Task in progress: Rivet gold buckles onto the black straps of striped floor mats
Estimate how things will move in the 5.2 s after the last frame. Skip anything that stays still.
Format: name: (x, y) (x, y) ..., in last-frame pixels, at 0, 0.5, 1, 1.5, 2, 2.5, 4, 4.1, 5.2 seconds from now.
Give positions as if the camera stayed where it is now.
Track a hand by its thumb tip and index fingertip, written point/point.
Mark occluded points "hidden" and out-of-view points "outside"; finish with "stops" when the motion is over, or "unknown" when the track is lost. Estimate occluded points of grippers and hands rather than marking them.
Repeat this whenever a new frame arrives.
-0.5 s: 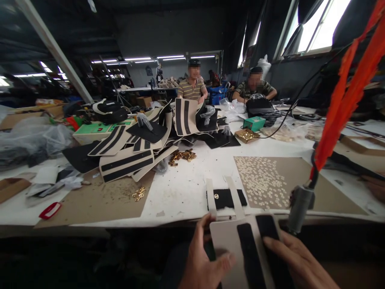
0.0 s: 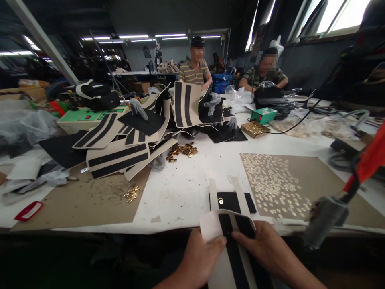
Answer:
beige and black striped panel with wrapped handle: (232, 249) (226, 229) (226, 226) (224, 221) (226, 219) (224, 219) (228, 228) (228, 229) (225, 237)
small metal backing plate: hidden hidden hidden hidden hidden hidden hidden (281, 214) (218, 200)
left hand: (229, 238)/(229, 234) (217, 203)/(219, 209) (216, 196)/(219, 202) (216, 197)/(220, 200) (215, 201)/(218, 207) (214, 196)/(217, 199) (221, 204)/(221, 194) (221, 204)/(221, 194) (224, 212)/(220, 198)
right hand: (233, 232)/(230, 237) (226, 200)/(226, 205) (226, 195)/(227, 203) (226, 197)/(227, 204) (228, 201)/(229, 207) (225, 195)/(225, 201) (281, 216)/(279, 208) (281, 216)/(278, 211) (221, 199)/(221, 206)

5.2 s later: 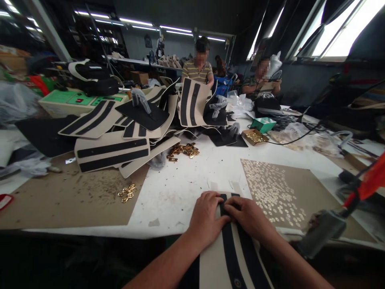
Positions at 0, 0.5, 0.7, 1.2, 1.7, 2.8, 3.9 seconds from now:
gray electric screwdriver with orange strap: (322, 232) (322, 232) (322, 232) (322, 232) (319, 231) (253, 175) (241, 175)
right hand: (227, 205)/(226, 212) (225, 204)/(228, 209) (226, 204)/(228, 209) (258, 213)/(253, 209) (309, 230)/(309, 227) (229, 184)/(233, 191) (224, 185)/(228, 193)

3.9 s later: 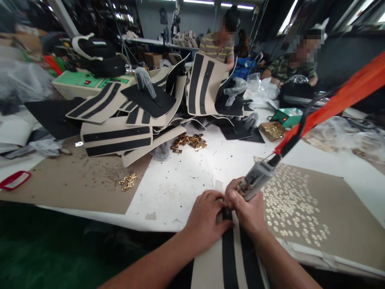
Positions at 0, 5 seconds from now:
right hand: (229, 191)/(234, 200) (141, 192)/(143, 195)

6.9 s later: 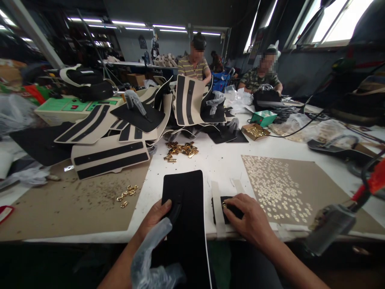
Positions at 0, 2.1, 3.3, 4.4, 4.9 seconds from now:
beige and black striped panel with wrapped handle: (182, 229) outside (235, 242) (231, 231) (235, 229)
gold buckle: (224, 206) (258, 248) hidden hidden hidden
left hand: (176, 204)/(174, 198) outside/(193, 279) (224, 209)/(223, 206) (217, 205)/(211, 177) (225, 207)/(226, 198)
right hand: (227, 207)/(225, 205) outside (232, 203)/(234, 205) (231, 203)/(234, 205) (246, 202)/(246, 194)

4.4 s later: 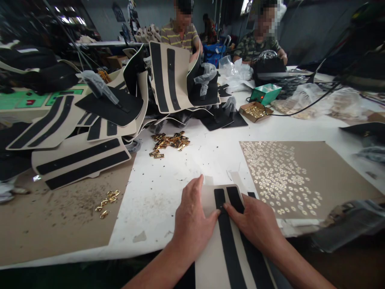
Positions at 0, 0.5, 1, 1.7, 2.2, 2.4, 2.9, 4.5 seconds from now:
beige and black striped panel with wrapped handle: (229, 239) (233, 236) (232, 236) (231, 241) (228, 249) (229, 249) (231, 250) (226, 250)
gray electric screwdriver with orange strap: (349, 227) (349, 227) (349, 227) (349, 227) (349, 227) (349, 227) (349, 227) (257, 185)
small metal backing plate: hidden hidden hidden (261, 211) (219, 205) (219, 204) (221, 209) (221, 209)
left hand: (212, 208)/(202, 176) (221, 209)/(222, 200) (219, 211)/(221, 201) (220, 217)/(220, 205) (223, 219)/(221, 204) (224, 220)/(221, 205) (223, 217)/(221, 204) (226, 219)/(224, 206)
right hand: (228, 203)/(232, 204) (246, 203)/(245, 192) (274, 217)/(268, 215) (263, 215)/(259, 217) (223, 208)/(223, 211) (223, 206)/(224, 209) (288, 236)/(289, 230) (218, 193)/(229, 200)

